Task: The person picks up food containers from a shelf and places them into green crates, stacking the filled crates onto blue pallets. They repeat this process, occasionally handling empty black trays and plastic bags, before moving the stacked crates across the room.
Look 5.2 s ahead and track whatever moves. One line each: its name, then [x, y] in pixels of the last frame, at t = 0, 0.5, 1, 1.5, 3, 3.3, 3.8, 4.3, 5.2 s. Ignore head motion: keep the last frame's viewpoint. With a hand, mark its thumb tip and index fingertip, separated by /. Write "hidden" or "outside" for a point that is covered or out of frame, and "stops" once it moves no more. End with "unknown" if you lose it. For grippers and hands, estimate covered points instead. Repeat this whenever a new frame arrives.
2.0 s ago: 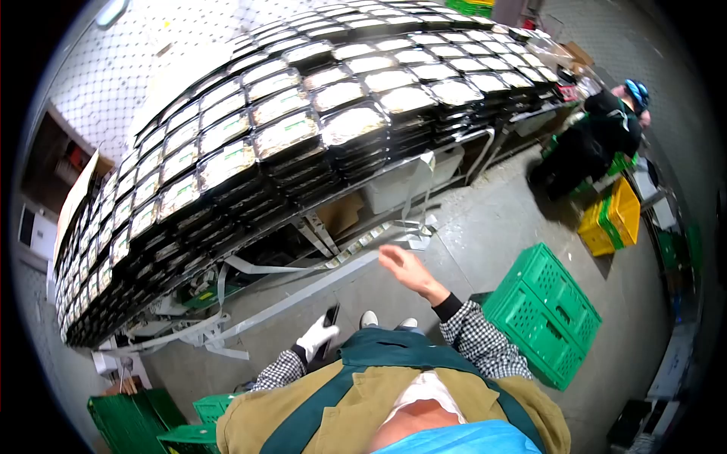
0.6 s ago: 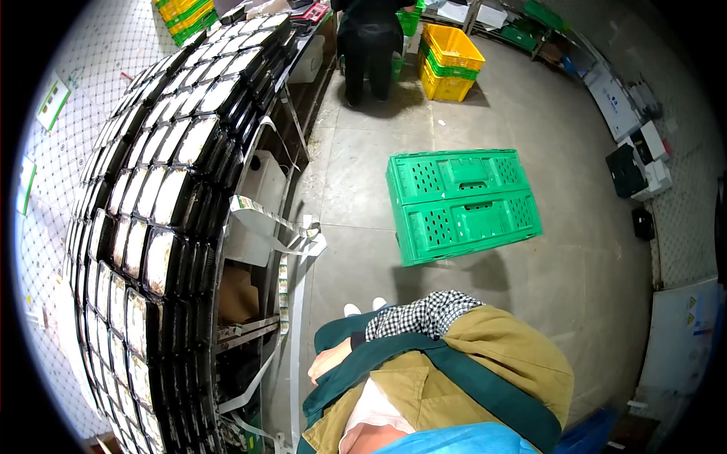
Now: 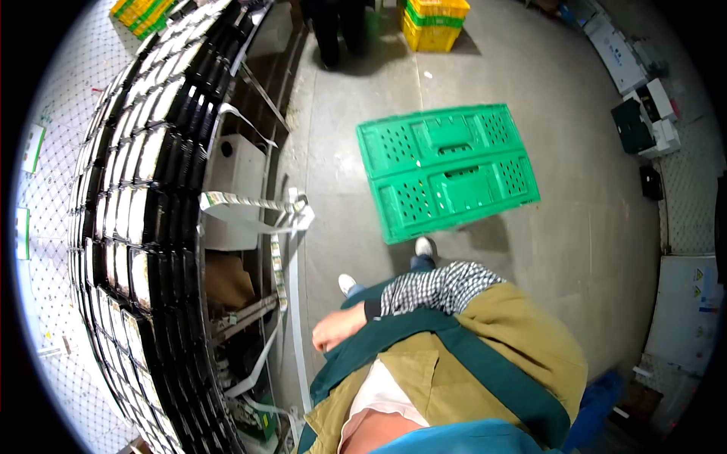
green folding crate: [448, 170] [449, 166] [456, 158] [454, 167] [447, 230] [496, 290] stops
left hand: [313, 371]/[312, 371] [382, 264]/[377, 258] [460, 171]/[449, 159] [451, 169]/[435, 169] [385, 389]/[365, 397] outside outside [147, 420]/[146, 419] outside
right hand: [329, 351]/[322, 349] [462, 168]/[458, 153] [469, 113]/[467, 108] [473, 122]/[479, 115] [400, 337]/[397, 336] [382, 453]/[379, 453] [272, 451]/[266, 453] [120, 297]/[118, 293] [110, 439]/[99, 426]

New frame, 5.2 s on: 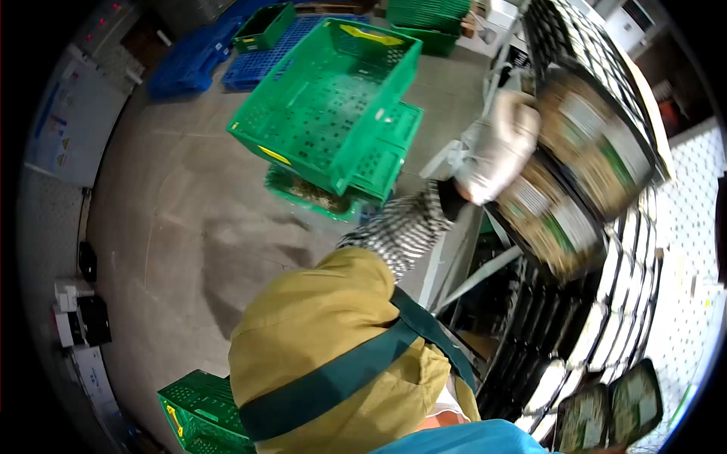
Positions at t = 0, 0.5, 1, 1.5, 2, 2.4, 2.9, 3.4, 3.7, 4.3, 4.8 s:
green crate with yellow handles: [326, 104] [326, 104] [324, 96] [338, 105] stops
black tray of sprouts: [591, 142] [291, 111] [285, 101] stops
black tray of sprouts: [545, 216] [317, 119] [292, 123] stops
black tray of sprouts: [634, 400] [366, 35] [332, 89] stops
black tray of sprouts: [583, 418] [392, 69] [336, 113] stops
black tray of sprouts: hidden hidden hidden hidden hidden [641, 255] [620, 288] [621, 282] [647, 276] [315, 17] [271, 73]
black tray of sprouts: hidden hidden hidden hidden hidden hidden [601, 277] [595, 263] [620, 271] [317, 75] [288, 122]
black tray of sprouts: hidden hidden hidden hidden hidden hidden outside outside [552, 420] [532, 127] [383, 83]
black tray of sprouts: hidden hidden hidden hidden hidden hidden hidden hidden hidden [523, 193] [393, 110]
left hand: [533, 113]/[526, 99] [276, 124]/[276, 130] [283, 134]/[260, 141] [256, 117]/[249, 111] [372, 120]/[364, 128] [622, 253]/[629, 243] [628, 264]/[630, 250] [626, 247]/[623, 243] [653, 248]/[654, 242] [286, 45]/[281, 44] [241, 104]/[241, 105]
right hand: [628, 431]/[628, 437] [393, 17]/[396, 13] [354, 40]/[355, 29] [425, 82]/[433, 84] [572, 275]/[584, 271] outside outside outside [540, 453]/outside [566, 138]/[566, 125] [333, 96]/[339, 88]

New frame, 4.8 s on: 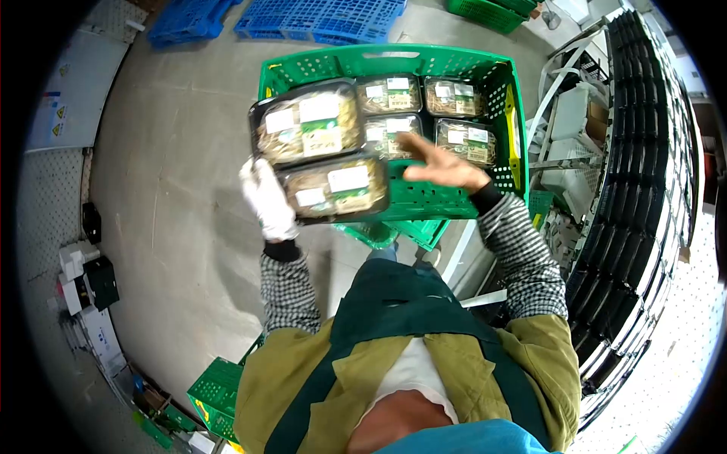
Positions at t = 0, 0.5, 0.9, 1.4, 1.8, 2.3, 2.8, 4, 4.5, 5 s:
black tray of sprouts: [309, 123] [314, 176] [334, 192] [331, 190] [329, 189] stops
black tray of sprouts: [335, 188] [391, 185] stops
black tray of sprouts: hidden hidden hidden [568, 403] [566, 404] [597, 417] [610, 225] [316, 95] stops
black tray of sprouts: hidden hidden hidden [542, 393] [536, 397] [575, 407] [531, 244] [325, 140] [319, 140] [336, 146]
black tray of sprouts: hidden hidden hidden hidden hidden hidden hidden [462, 176] [452, 189] hidden
black tray of sprouts: hidden hidden hidden hidden hidden hidden hidden [505, 239] [451, 178] [491, 193]
left hand: [260, 160]/[260, 155] [287, 191]/[276, 183] [324, 185]/[318, 165] [607, 317]/[611, 307] [578, 403]/[582, 394] [602, 414]/[603, 408] [609, 238]/[608, 208] [327, 161]/[328, 123] [325, 198]/[339, 160] [332, 206]/[344, 198]
right hand: [408, 168]/[411, 131] [414, 183]/[422, 185] [502, 247]/[509, 228] [553, 452]/[550, 452] [547, 444]/[546, 443] [560, 412]/[559, 409] [541, 443]/[548, 441] [511, 169]/[512, 176] [467, 195]/[468, 171] [458, 203]/[457, 198]

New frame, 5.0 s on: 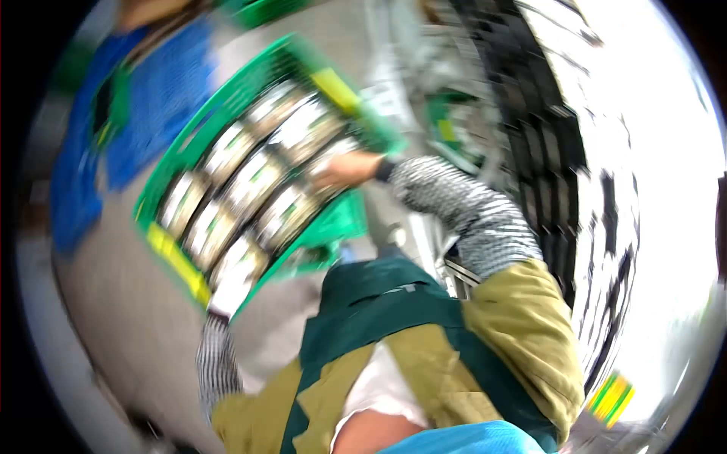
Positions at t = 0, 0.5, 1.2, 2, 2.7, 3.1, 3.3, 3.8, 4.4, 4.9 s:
black tray of sprouts: [332, 165] hidden hidden [347, 172] stops
black tray of sprouts: hidden hidden [628, 185] [260, 92] [223, 148] hidden hidden hidden hidden [218, 149]
black tray of sprouts: hidden hidden [607, 191] [295, 148] [256, 174] hidden hidden hidden hidden [246, 180]
black tray of sprouts: hidden hidden [616, 224] [457, 84] [271, 98] stops
black tray of sprouts: hidden hidden [590, 231] [486, 160] [300, 127] stops
black tray of sprouts: hidden hidden hidden hidden hidden [618, 118] [612, 111] [600, 100] [622, 71] [336, 176]
black tray of sprouts: hidden hidden hidden hidden hidden [593, 151] [593, 151] [586, 153] [618, 132] [367, 238]
left hand: [251, 275]/[253, 262] [565, 149]/[571, 132] [623, 167]/[622, 163] [235, 135]/[223, 131] [289, 116]/[266, 94] [599, 119]/[602, 104] [609, 131]/[608, 118] [602, 126]/[595, 115] [641, 72]/[631, 58] [310, 218]/[301, 224]
right hand: [332, 189]/[330, 185] [632, 249]/[630, 249] [619, 245]/[615, 249] [538, 96]/[530, 89] [581, 175]/[585, 167] [619, 296]/[622, 297] [617, 297]/[621, 296] [632, 228]/[636, 226] [611, 154]/[617, 152] [610, 154]/[604, 157]

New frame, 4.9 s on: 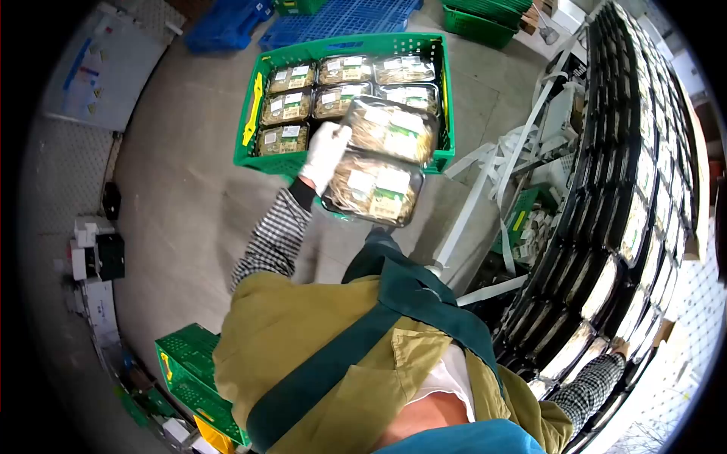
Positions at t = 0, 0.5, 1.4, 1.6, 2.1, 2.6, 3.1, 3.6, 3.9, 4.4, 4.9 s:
black tray of sprouts: [390, 129] [342, 133] stops
black tray of sprouts: [373, 190] [311, 182] [261, 170] [286, 147] [286, 136] [284, 138] stops
black tray of sprouts: hidden [635, 337] [402, 140] stops
black tray of sprouts: hidden [661, 331] [421, 88] [389, 55] [406, 60] [406, 60] [406, 60] [406, 60] hidden hidden hidden
black tray of sprouts: hidden hidden hidden hidden hidden [655, 264] [651, 264] [623, 157] outside [201, 91] [376, 94]
black tray of sprouts: hidden hidden hidden hidden hidden [622, 230] [615, 238] [642, 228] [393, 40] [179, 129] [270, 95]
black tray of sprouts: hidden hidden hidden hidden hidden [671, 290] [668, 287] [700, 260] [578, 98] [395, 55] [404, 58]
black tray of sprouts: hidden hidden hidden hidden hidden [658, 279] [650, 274] [673, 286] [601, 168] [398, 96] [403, 94]
left hand: [347, 131]/[341, 132] [307, 136]/[306, 136] [220, 110]/[224, 108] [243, 84]/[246, 78] [397, 125]/[399, 123] [642, 209]/[651, 197] [646, 233]/[651, 229] [685, 220]/[681, 212] outside [166, 103]/[163, 101] [270, 62]/[267, 52]
right hand: [628, 341]/[621, 341] [665, 348]/[663, 356] [427, 43]/[433, 49] [408, 62]/[409, 57] [581, 192]/[584, 181] [653, 308]/[643, 310] [655, 299]/[652, 302] [703, 279]/[703, 283] [628, 112]/[630, 108] [356, 61]/[351, 57] [364, 109]/[363, 60]

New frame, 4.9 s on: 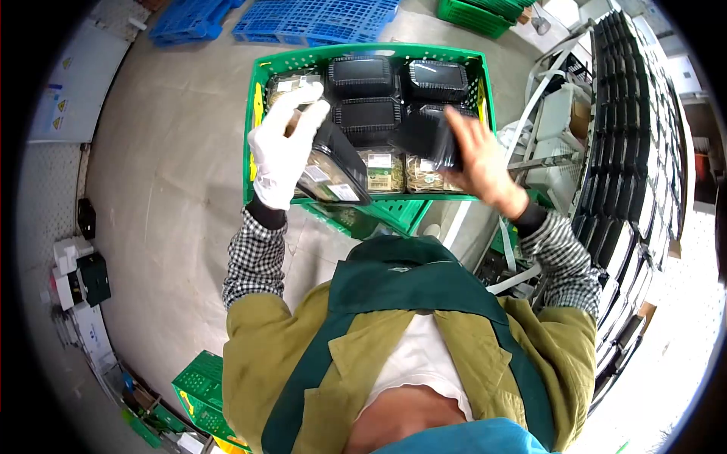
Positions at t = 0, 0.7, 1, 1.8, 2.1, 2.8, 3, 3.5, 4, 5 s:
green crate with yellow handles: [369, 125] [369, 125] [369, 125] [369, 125] [369, 125] [369, 125] [369, 125] [363, 119] [380, 130] [232, 84]
black tray of sprouts: [429, 136] [456, 172] stops
black tray of sprouts: [332, 165] [367, 168] stops
black tray of sprouts: hidden hidden hidden [656, 211] [520, 150] [232, 243] [277, 187] [291, 174] stops
black tray of sprouts: hidden hidden hidden hidden [667, 177] [297, 81] stops
black tray of sprouts: hidden hidden hidden [649, 234] [648, 224] [290, 130] stops
left hand: [324, 108]/[317, 89] [340, 172]/[326, 150] [454, 124]/[451, 106] [656, 210]/[652, 199] [525, 177]/[520, 152] [213, 277]/[205, 272] [235, 229]/[231, 220] [261, 173]/[246, 158] [253, 122]/[255, 128] [133, 95]/[132, 100]
right hand: [439, 175]/[445, 113] [421, 217]/[416, 211] [650, 243]/[651, 240] [660, 256]/[666, 256] [682, 208]/[685, 205] [277, 163]/[257, 137] [266, 198]/[226, 169] [351, 146]/[343, 133] [485, 105]/[488, 119] [238, 22]/[243, 33]

